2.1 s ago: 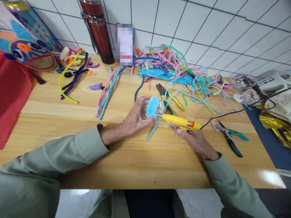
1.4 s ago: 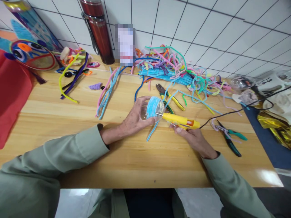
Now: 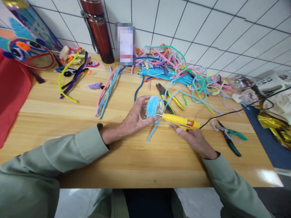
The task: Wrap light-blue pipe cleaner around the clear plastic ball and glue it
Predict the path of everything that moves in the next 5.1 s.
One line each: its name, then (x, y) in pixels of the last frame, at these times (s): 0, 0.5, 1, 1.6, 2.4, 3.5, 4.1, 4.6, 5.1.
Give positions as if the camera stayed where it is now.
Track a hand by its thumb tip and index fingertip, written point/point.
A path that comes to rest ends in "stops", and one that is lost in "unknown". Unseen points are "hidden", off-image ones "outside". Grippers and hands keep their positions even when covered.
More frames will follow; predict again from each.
yellow hot glue gun: (180, 121) (179, 118) (179, 117) (178, 118) (207, 107) (196, 123) stops
teal-handled pliers: (229, 135) (229, 135) (229, 135) (229, 135) (229, 135) (229, 135) (228, 137) (282, 161) (208, 163)
left hand: (158, 119)/(153, 100) (157, 119)/(152, 100) (158, 118)/(151, 99) (157, 118)/(151, 99) (156, 118)/(150, 100) (153, 117)/(148, 99) (153, 117)/(146, 100) (151, 116)/(146, 100) (154, 117)/(149, 99)
right hand: (175, 128)/(169, 125) (177, 126)/(174, 132) (175, 125)/(171, 129) (174, 125)/(170, 129) (201, 115)/(192, 119) (241, 129)/(237, 125) (235, 133)/(230, 131) outside/(287, 158) (214, 157)/(206, 157)

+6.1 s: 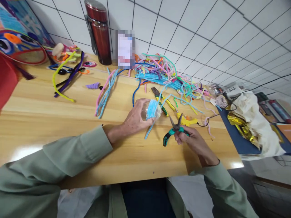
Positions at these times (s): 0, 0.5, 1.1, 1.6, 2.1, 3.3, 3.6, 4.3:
teal-handled pliers: (175, 130) (166, 127) stops
right hand: (179, 134)/(176, 139) (167, 127)/(163, 129) (165, 128)/(161, 130) stops

